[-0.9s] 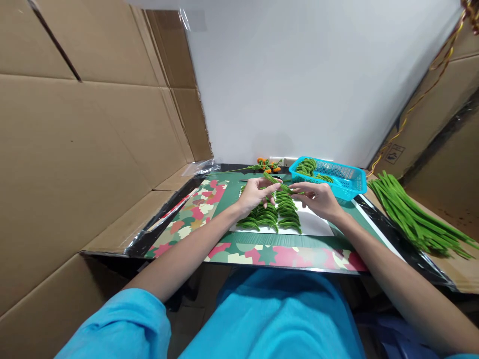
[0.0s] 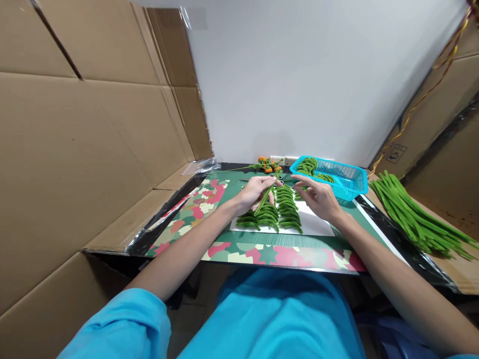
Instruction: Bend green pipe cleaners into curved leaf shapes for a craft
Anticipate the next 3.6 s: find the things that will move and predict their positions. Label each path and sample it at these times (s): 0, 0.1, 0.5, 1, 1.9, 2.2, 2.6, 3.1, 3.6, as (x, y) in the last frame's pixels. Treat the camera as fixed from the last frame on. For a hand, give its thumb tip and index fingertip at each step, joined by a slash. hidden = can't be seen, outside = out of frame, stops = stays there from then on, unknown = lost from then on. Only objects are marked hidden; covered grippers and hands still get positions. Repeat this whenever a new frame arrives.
green pipe cleaner: (268, 191) (275, 196) (279, 194) (285, 181) (285, 186) (285, 185) (285, 187) (288, 184) (290, 183)
left hand: (279, 177)/(282, 187) (286, 187)/(289, 198) (290, 195)/(290, 205) (282, 181)/(278, 185) (283, 183)/(278, 187) (281, 180)/(277, 187) (285, 184)/(280, 191) (285, 181)/(281, 188) (288, 185)/(283, 189)
right hand: (296, 189)/(290, 177) (294, 189)/(290, 171) (295, 183)/(296, 183) (302, 178)/(303, 179) (296, 186)/(297, 188) (294, 191)/(293, 186) (292, 192)/(287, 191) (295, 180)/(297, 192) (287, 193)/(283, 193)

